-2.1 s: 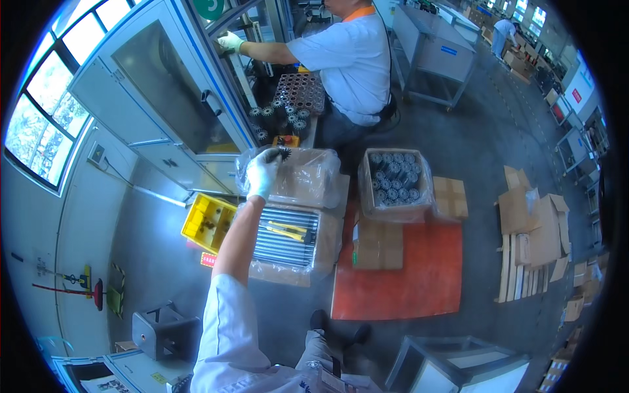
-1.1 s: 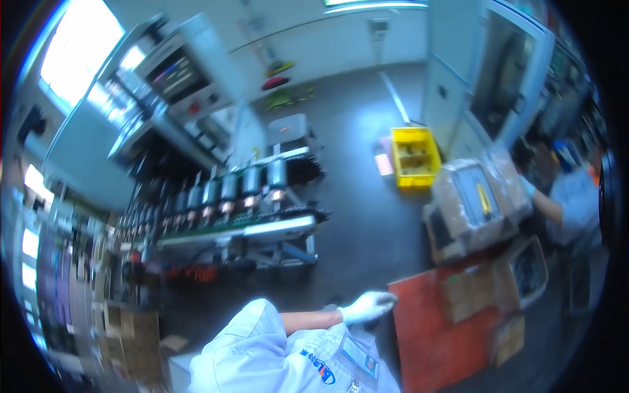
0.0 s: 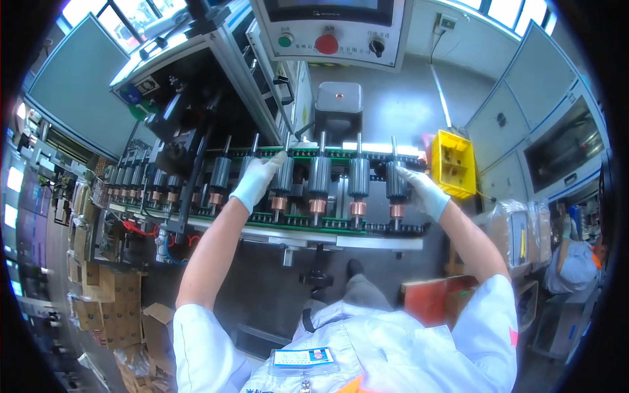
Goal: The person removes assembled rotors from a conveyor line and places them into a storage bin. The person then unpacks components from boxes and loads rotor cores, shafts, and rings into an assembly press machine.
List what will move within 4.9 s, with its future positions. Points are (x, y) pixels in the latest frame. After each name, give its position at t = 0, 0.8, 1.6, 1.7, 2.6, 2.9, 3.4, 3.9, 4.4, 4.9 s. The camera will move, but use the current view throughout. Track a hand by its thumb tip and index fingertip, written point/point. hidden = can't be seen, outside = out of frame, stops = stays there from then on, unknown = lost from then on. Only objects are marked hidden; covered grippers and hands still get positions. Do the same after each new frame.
bunch of four rotors: (339, 180) (343, 179) (283, 249) (274, 276) outside outside outside outside (349, 383) (350, 386)
left hand: (285, 154)/(281, 163) (323, 172)/(327, 173) (303, 286)/(282, 258) (295, 317)/(277, 288) outside outside outside outside (355, 389)/(360, 387) (360, 390)/(360, 392)
right hand: (397, 166)/(392, 172) (364, 167)/(355, 170) (306, 274)/(287, 249) (309, 295)/(289, 274) outside outside outside outside (336, 391)/(328, 382) (338, 386)/(332, 383)

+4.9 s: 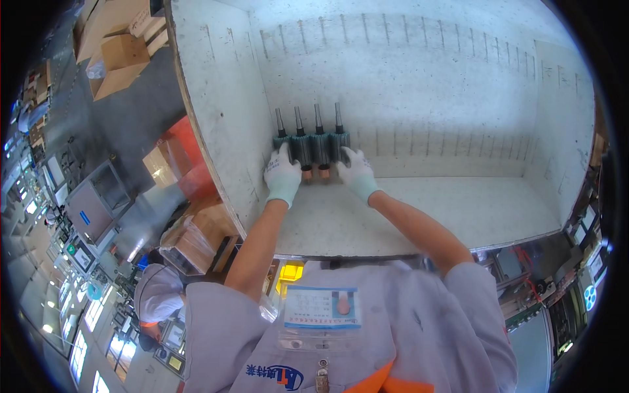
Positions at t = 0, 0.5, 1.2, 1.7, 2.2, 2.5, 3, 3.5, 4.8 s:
bunch of three rotors: hidden hidden hidden hidden hidden hidden (431, 365) (430, 362) (544, 299)
large white storage bin: (383, 118) (383, 118) (479, 118) (532, 168) (554, 198) (525, 335) stops
left hand: (295, 164)/(285, 144) (286, 150)/(279, 124) (216, 175)/(210, 173) (288, 168)/(268, 159) (298, 127)/(278, 112) (516, 160)/(523, 115) (437, 354)/(446, 358) (436, 353)/(438, 347) (519, 285)/(525, 261)
right hand: (337, 164)/(344, 147) (474, 210)/(498, 200) (517, 182)/(525, 189) (527, 169)/(536, 176) (526, 169)/(532, 176) (490, 294)/(497, 277) (411, 365)/(408, 356) (426, 356)/(427, 352) (526, 307)/(538, 279)

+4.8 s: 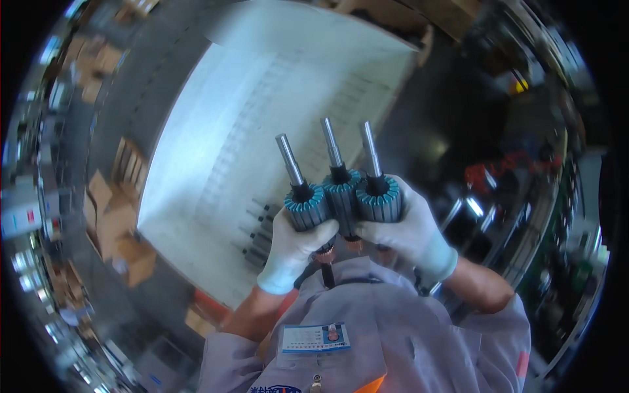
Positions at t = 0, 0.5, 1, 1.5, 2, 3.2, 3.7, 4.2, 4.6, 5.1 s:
bunch of four rotors: (261, 236) (261, 236) (261, 236) (270, 235) (269, 249) (279, 234) hidden hidden hidden hidden
bunch of three rotors: (342, 201) (298, 181) (312, 193) (307, 203) (296, 215) (299, 210) hidden hidden hidden hidden
left hand: (332, 223)/(328, 201) (307, 195)/(304, 189) (318, 200)/(313, 198) (298, 225)/(283, 215) (281, 239)/(268, 228) (261, 229)/(253, 225) (455, 38)/(447, 29) (562, 81)/(564, 83) (577, 116)/(578, 118) (579, 117)/(578, 118)
right hand: (359, 229)/(363, 191) (314, 184)/(307, 171) (322, 193)/(318, 184) (322, 200)/(321, 180) (315, 206)/(303, 193) (350, 138)/(337, 131) (522, 73)/(514, 68) (564, 103)/(564, 105) (574, 117)/(574, 120) (587, 126)/(590, 139)

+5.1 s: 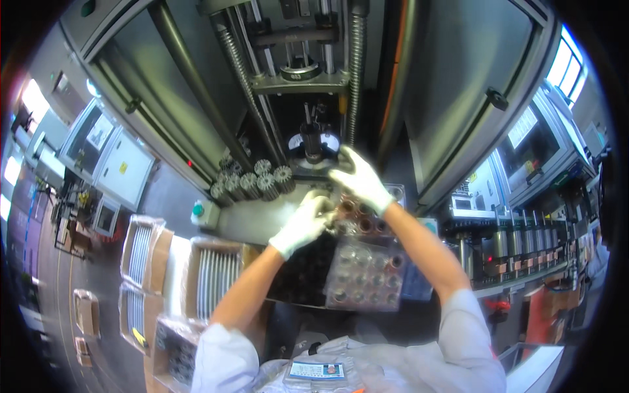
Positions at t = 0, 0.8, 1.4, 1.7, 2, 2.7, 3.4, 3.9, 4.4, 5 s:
copper commutator ring: (331, 213) (308, 144) (320, 148) (313, 146) hidden hidden hidden hidden hidden hidden
assembled rotor: (312, 140) (461, 238) (423, 209) (423, 209) (423, 209) hidden hidden hidden hidden hidden
slotted steel rotor core: hidden hidden hidden hidden hidden (198, 211) (220, 206) (251, 188) (296, 115) (313, 113)
black plastic end ring: hidden hidden hidden hidden hidden (306, 220) (334, 203) (315, 117) hidden hidden
black plastic end ring: hidden hidden hidden hidden hidden hidden hidden (302, 207) (302, 189) (302, 210)
left hand: (329, 215)/(326, 211) (309, 151)/(306, 146) (318, 152)/(311, 145) (321, 149)/(313, 149) (336, 161)/(320, 159) (197, 227)/(198, 206) (225, 216)/(219, 205) (253, 202)/(242, 191) (302, 126)/(293, 115) (314, 117)/(311, 104)
right hand: (331, 176)/(344, 148) (434, 258)/(453, 246) (474, 244)/(492, 231) (406, 266)/(416, 243) (338, 260)/(338, 235) (307, 226)/(307, 223) (329, 213)/(324, 198) (324, 119)/(320, 107) (311, 194)/(309, 185) (308, 217)/(305, 213)

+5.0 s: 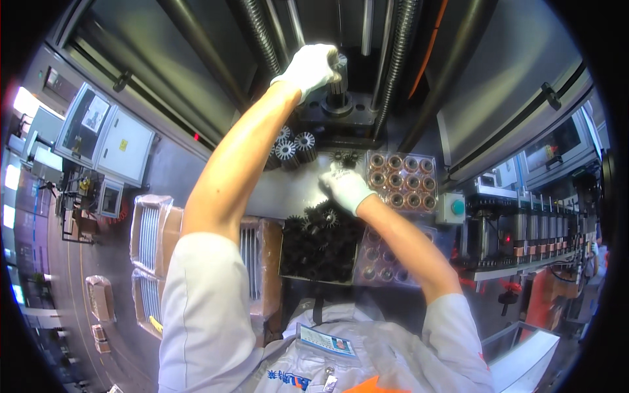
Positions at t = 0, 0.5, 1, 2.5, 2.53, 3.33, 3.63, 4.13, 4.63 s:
slotted steel rotor core: (337, 75) (333, 95) stops
black plastic end ring: (327, 183) (347, 189) (333, 148) hidden hidden hidden hidden hidden hidden
steel shaft: hidden hidden (241, 241) (331, 16) (329, 13) hidden hidden hidden hidden
copper commutator ring: (424, 239) (424, 239) (424, 239) (424, 239) (424, 239) (419, 236) (427, 232) (379, 235) (375, 259)
clear plastic tray: (391, 257) (391, 257) (391, 257) (391, 257) (391, 257) (391, 257) (395, 262) (426, 298) (430, 258)
left hand: (338, 78)/(333, 64) (315, 115)/(309, 109) (256, 246)/(245, 241) (340, 8)/(331, 22) (340, 7)/(332, 23) (412, 248)/(417, 236) (423, 243)/(422, 236) (371, 236)/(370, 233) (369, 263)/(362, 256)
right hand: (330, 187)/(326, 183) (353, 190)/(349, 183) (342, 147)/(338, 134) (453, 272)/(453, 261) (454, 273)/(453, 262) (434, 249)/(440, 240) (429, 260)/(431, 256) (432, 318)/(430, 318) (436, 278)/(437, 281)

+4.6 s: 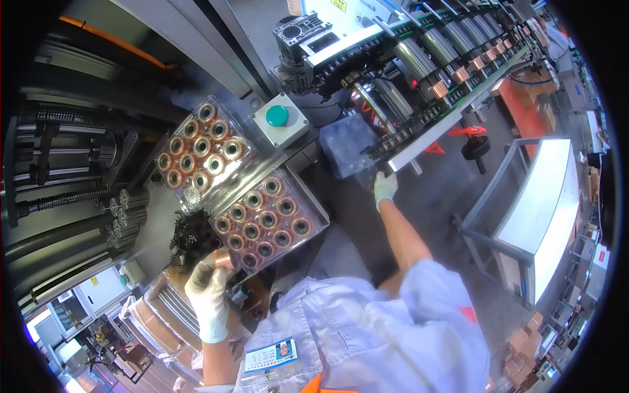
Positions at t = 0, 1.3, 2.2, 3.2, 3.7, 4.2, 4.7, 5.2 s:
copper commutator ring: (223, 259) (248, 332) (222, 384) (245, 382) (250, 380) (216, 353) (182, 291) (147, 234)
pair of slotted steel rotor cores: hidden hidden hidden (202, 391) (207, 375) (131, 285) (123, 266) (123, 266)
left hand: (221, 267)/(222, 257) (252, 337)/(250, 330) outside/(219, 386) (248, 383)/(244, 381) (253, 380)/(251, 380) (221, 356)/(215, 354) (184, 299)/(183, 293) (147, 240)/(144, 238)
right hand: (381, 172)/(387, 173) (358, 155)/(354, 144) (354, 146)/(351, 131) (223, 380)/(208, 380) (221, 376)/(212, 375) (145, 294)/(137, 283) (116, 226)/(100, 200) (104, 148)/(114, 126)

